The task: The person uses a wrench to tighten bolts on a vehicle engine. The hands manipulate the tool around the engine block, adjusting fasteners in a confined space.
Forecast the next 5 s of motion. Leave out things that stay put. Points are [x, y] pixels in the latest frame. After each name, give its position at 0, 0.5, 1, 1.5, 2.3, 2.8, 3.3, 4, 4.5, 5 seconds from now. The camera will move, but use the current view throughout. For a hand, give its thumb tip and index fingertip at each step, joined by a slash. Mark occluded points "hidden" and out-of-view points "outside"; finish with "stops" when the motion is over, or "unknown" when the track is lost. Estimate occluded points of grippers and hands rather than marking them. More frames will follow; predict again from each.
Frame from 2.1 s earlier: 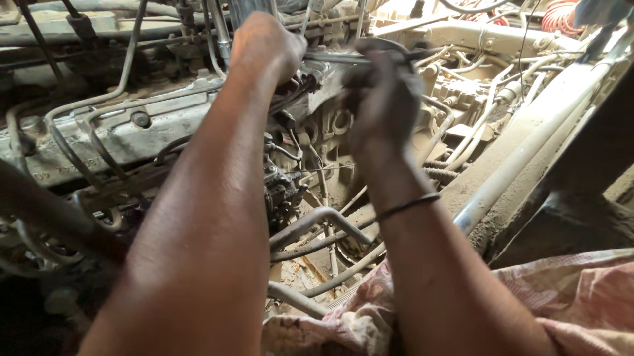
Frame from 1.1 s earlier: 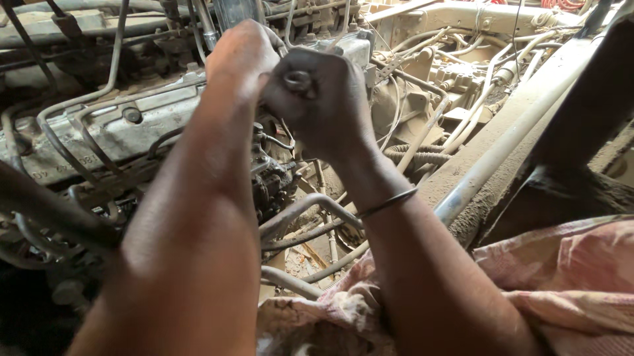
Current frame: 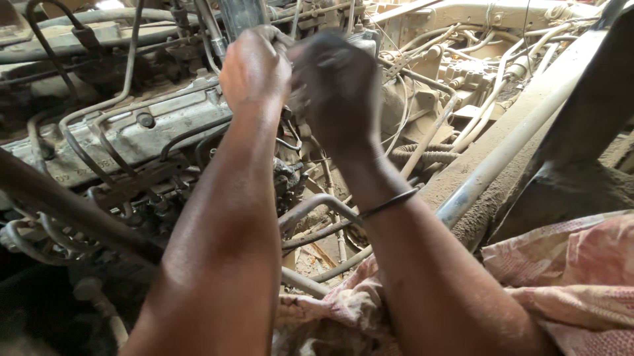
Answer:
steel ring wrench: [309, 51] [352, 57] [341, 62] [324, 53] [330, 62] [346, 55] [343, 58] [314, 57] [345, 52] [314, 69]
left hand: [275, 49]/[279, 52] [283, 71]/[280, 73] [279, 67]/[277, 66] [280, 51]/[279, 40] [281, 70]/[284, 70] [277, 70]/[282, 65] [281, 77]/[278, 77] [267, 54]/[276, 59] [277, 76]/[286, 67] [283, 75]/[282, 71]
right hand: [308, 53]/[301, 68] [406, 40]/[413, 44] [400, 24]/[377, 56] [349, 32]/[327, 65] [336, 55]/[331, 69] [413, 38]/[401, 35] [405, 27]/[394, 48] [348, 22]/[334, 49] [408, 27]/[402, 33] [301, 74]/[301, 86]

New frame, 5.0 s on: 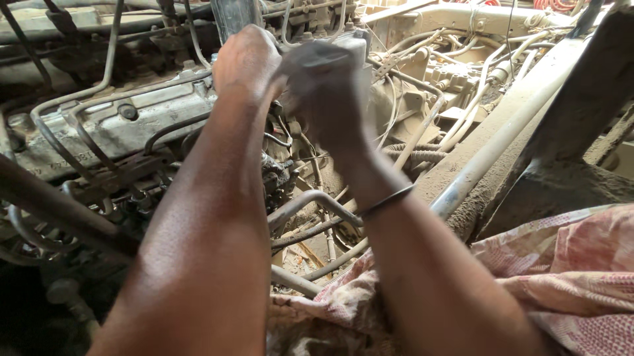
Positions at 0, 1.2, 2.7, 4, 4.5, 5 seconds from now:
steel ring wrench: [305, 57] [340, 48] [344, 52] [331, 51] [278, 67] [343, 47]
left hand: [273, 64]/[272, 60] [269, 59]/[275, 53] [271, 60]/[283, 51] [267, 62]/[276, 53] [269, 51]/[271, 48] [268, 64]/[284, 51]
right hand: [292, 61]/[291, 74] [400, 19]/[387, 41] [409, 20]/[395, 37] [369, 24]/[365, 57] [245, 77]/[270, 106] [409, 26]/[406, 28]

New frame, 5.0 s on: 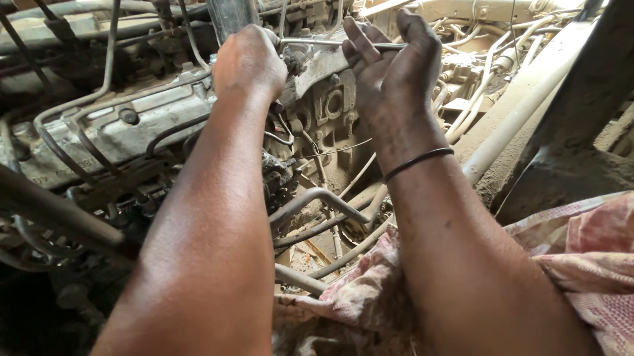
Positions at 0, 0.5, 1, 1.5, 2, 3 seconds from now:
steel ring wrench: [339, 43] [341, 47] [298, 59] [338, 47] [320, 57] [340, 42]
left hand: [266, 62]/[280, 49] [271, 64]/[277, 53] [274, 49]/[272, 49] [264, 60]/[278, 49] [268, 62]/[275, 55] [268, 65]/[276, 57]
right hand: [404, 19]/[402, 22] [408, 13]/[394, 26] [285, 46]/[288, 88] [413, 3]/[394, 27] [342, 36]/[338, 60] [404, 20]/[402, 18]

